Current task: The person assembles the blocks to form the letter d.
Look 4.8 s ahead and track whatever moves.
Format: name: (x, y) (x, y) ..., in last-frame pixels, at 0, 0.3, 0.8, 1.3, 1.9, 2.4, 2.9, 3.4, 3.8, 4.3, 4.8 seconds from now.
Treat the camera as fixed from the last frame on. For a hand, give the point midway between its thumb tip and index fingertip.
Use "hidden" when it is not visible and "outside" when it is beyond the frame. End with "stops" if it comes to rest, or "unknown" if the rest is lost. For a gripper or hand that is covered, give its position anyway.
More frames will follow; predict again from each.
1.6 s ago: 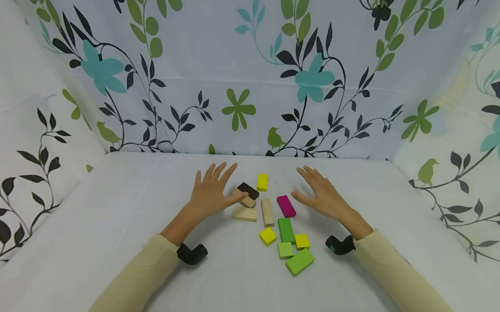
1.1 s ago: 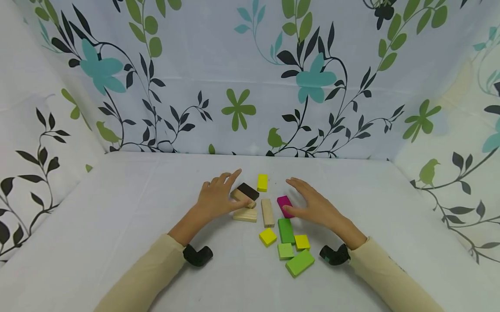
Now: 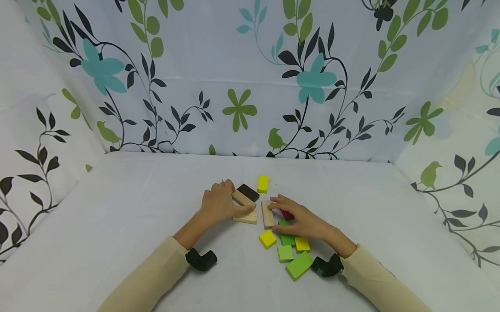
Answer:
plain wooden block: (244, 199) (244, 200) (242, 198) (241, 195) (246, 190) (258, 192) (265, 198) (264, 199) (265, 197) stops
left hand: (239, 200) (239, 199) (238, 198) (237, 194) (241, 189) (252, 191) (259, 196) (260, 198) (261, 195) stops

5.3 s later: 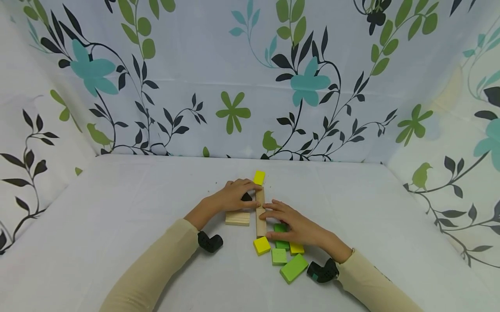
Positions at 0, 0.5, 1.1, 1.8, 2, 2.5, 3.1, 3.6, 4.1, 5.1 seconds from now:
dark brown block: (246, 198) (246, 198) (246, 198) (246, 198) (246, 198) (246, 198) (244, 195) (247, 194) (249, 205) (252, 248)
left hand: (257, 197) (255, 191) (249, 183) (251, 187) (251, 187) (248, 187) (242, 194) (246, 193) (247, 203) (251, 250)

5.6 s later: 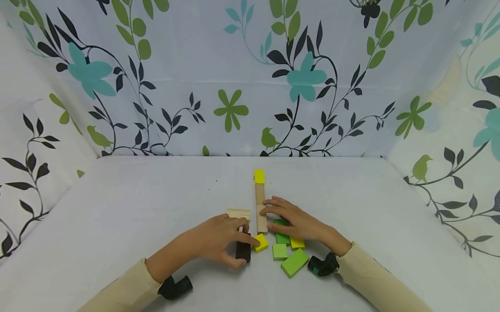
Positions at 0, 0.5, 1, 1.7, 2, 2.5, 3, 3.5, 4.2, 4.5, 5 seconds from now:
dark brown block: (243, 249) (227, 254) (232, 249) (258, 249) (260, 250) (262, 249) stops
yellow square block: (260, 243) (244, 246) stops
left hand: (247, 253) (233, 257) (236, 250) (259, 250) (262, 252) (262, 252) (264, 251) (259, 235) (241, 217) (233, 215) (233, 209)

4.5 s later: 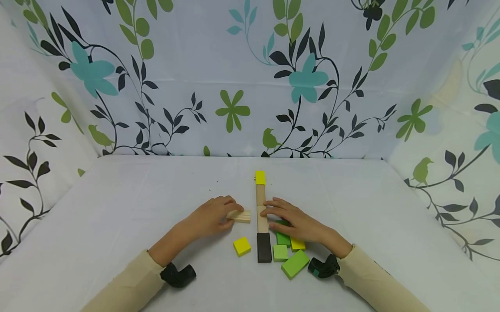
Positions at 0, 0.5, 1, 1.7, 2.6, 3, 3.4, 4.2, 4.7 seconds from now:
pale wooden block: (239, 216) (240, 208) (242, 199) (245, 196) (245, 196) (246, 195) hidden hidden hidden
left hand: (234, 215) (234, 209) (236, 201) (239, 198) (242, 199) (244, 202) (252, 206) (254, 210) (254, 210)

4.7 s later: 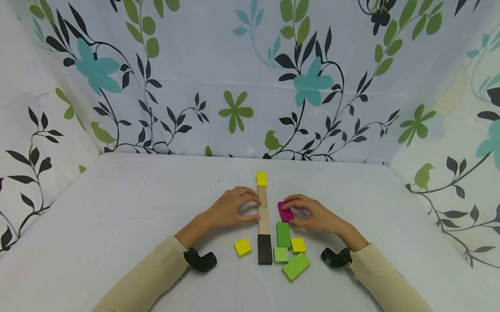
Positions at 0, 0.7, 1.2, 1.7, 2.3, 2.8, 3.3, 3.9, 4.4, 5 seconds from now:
magenta block: (285, 211) (286, 211) (282, 211) (271, 222) (258, 241) (247, 256) (240, 266) (230, 277) stops
right hand: (282, 216) (282, 216) (277, 217) (267, 227) (255, 247) (246, 263) (239, 273) (231, 284) (232, 277) (245, 264)

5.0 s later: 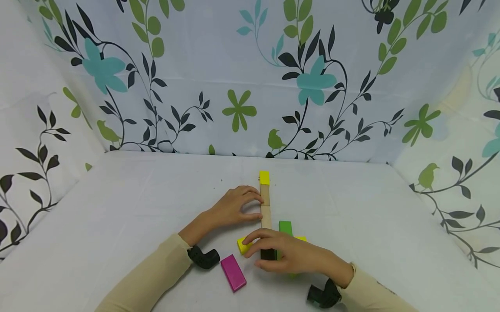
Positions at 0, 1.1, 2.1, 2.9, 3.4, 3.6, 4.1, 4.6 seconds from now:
pair of green blocks: (286, 229) (286, 229) (285, 240) (284, 237) (265, 241) (256, 243) (241, 250) (239, 250)
right hand: (248, 261) (272, 241) (274, 246) (275, 246) (257, 249) (248, 254) (233, 261) (231, 260)

